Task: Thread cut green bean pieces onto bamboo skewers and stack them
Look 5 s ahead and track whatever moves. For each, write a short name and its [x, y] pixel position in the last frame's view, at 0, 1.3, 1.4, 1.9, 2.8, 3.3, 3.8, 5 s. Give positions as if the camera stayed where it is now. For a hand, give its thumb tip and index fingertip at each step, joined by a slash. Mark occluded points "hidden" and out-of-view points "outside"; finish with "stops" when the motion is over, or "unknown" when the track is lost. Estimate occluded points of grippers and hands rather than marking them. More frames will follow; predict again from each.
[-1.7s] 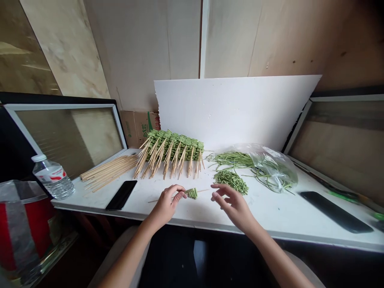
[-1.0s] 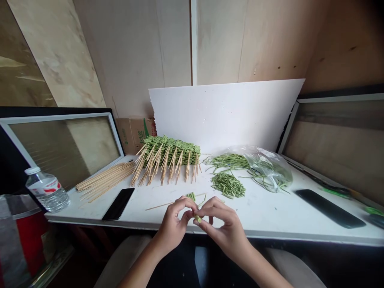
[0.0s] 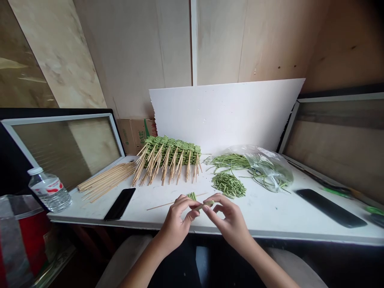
short green bean piece: [208, 203] [220, 201] stops
long green bean: hidden [206, 180] [207, 179] [208, 177] [208, 173] [208, 174] [200, 181] [204, 188]
left hand: [199, 209]/[202, 207] [207, 178]/[206, 185] [208, 177]/[206, 184] [209, 175]/[207, 181] [211, 171]/[206, 179] [211, 171]/[209, 177] [206, 169]/[205, 174] [201, 191]/[206, 183]
right hand: [205, 207]/[204, 205] [206, 179]/[208, 179] [208, 178]/[208, 180] [210, 175]/[210, 178] [210, 176]/[211, 175] [210, 173]/[211, 176] [220, 172]/[216, 175] [206, 189]/[206, 186]

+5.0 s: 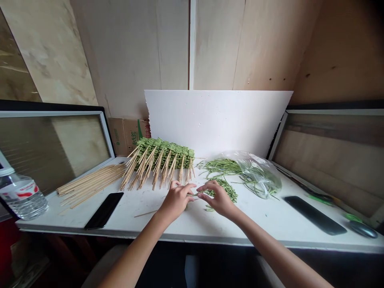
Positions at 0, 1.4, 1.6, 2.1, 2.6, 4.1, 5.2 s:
long green bean: [196, 194] [199, 197] [199, 193] [190, 193] [195, 194] [197, 206] [199, 205]
left hand: [193, 197]/[198, 189] [200, 197]/[201, 203] [201, 189]/[202, 197] [192, 187]/[192, 190] [197, 193]/[196, 196] [199, 207]/[202, 204] [197, 208]/[200, 204]
right hand: [198, 195]/[197, 191] [199, 194]/[199, 198] [203, 189]/[203, 191] [206, 194]/[205, 194] [197, 199]/[197, 196] [197, 208]/[197, 204] [201, 207]/[202, 205]

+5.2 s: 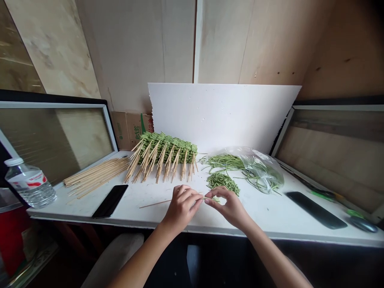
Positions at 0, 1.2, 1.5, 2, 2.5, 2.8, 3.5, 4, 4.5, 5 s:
bamboo skewer with green bean pieces: [168, 201] [168, 201] [168, 201] [168, 201] [168, 201] [177, 200] [186, 196] stops
cut green bean piece: hidden [217, 186] [221, 183] [223, 188] [224, 188] [223, 189] [225, 187] [221, 186] [220, 188] [216, 188]
pale green bean piece: hidden [202, 188] [201, 189] [205, 199] [202, 208] stops
left hand: [202, 200]/[205, 197] [204, 185]/[203, 187] [204, 189]/[203, 188] [205, 200]/[210, 196] [191, 199]/[198, 192] [171, 199]/[172, 202] [180, 199]/[180, 202] stops
right hand: [206, 200]/[207, 197] [218, 183]/[216, 183] [225, 183]/[218, 182] [224, 188]/[221, 187] [224, 188]/[223, 187] [225, 186]/[221, 187] [229, 183]/[226, 183] [228, 184]/[226, 183] [227, 185]/[225, 185] [223, 187]/[220, 186]

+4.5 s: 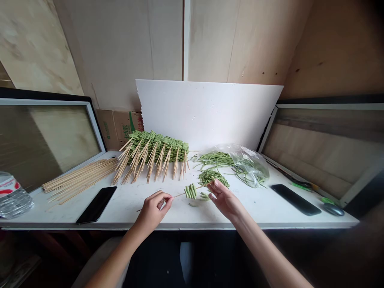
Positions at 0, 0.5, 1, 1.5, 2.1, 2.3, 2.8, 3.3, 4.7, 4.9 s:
cut green bean piece: [209, 185] [206, 185] [199, 192] hidden hidden hidden hidden hidden hidden hidden
pale green bean piece: [193, 205] [193, 205] [193, 205] [193, 205] [208, 183] [205, 185] [206, 185] [205, 185] hidden hidden
right hand: [216, 181]/[215, 181] [213, 184]/[210, 183] [202, 190]/[200, 189] [192, 205]/[193, 206] [216, 180]/[212, 181] [215, 181]/[211, 182] [215, 181]/[211, 182] [210, 184]/[206, 185] [218, 183]/[217, 180] [218, 184]/[215, 181]

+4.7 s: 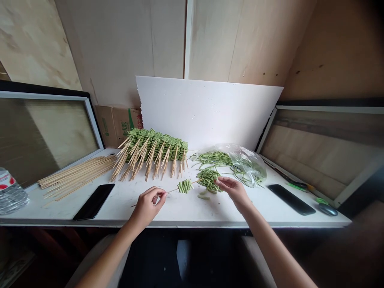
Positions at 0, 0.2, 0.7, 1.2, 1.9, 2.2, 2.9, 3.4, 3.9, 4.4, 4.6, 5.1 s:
short green bean piece: [203, 198] [203, 198] [203, 198] [203, 198] [203, 198] [204, 197] [205, 196] [208, 184] [200, 185] [204, 185] [204, 185] hidden
cut green bean piece: [217, 182] [214, 183] [206, 183] [205, 184] [207, 185] [199, 191] hidden hidden hidden hidden hidden hidden
right hand: [216, 182]/[216, 179] [216, 182]/[213, 180] [213, 182]/[208, 180] [213, 182]/[209, 182] [209, 185]/[207, 184] [200, 191]/[199, 193] [206, 195]/[203, 197] [209, 185]/[207, 182] [211, 182]/[206, 184] [209, 184]/[206, 184] [207, 186]/[204, 184] [207, 187]/[204, 185]

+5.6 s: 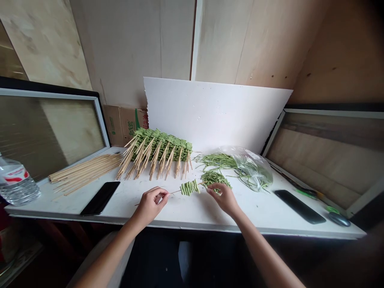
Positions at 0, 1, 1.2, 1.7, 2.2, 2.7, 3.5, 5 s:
right hand: [208, 189]/[207, 189] [217, 185]/[215, 183] [217, 185]/[214, 183] [215, 186]/[213, 183] [215, 185]/[212, 184] [215, 184]/[211, 183] [214, 187]/[211, 185] [219, 184]/[213, 184]

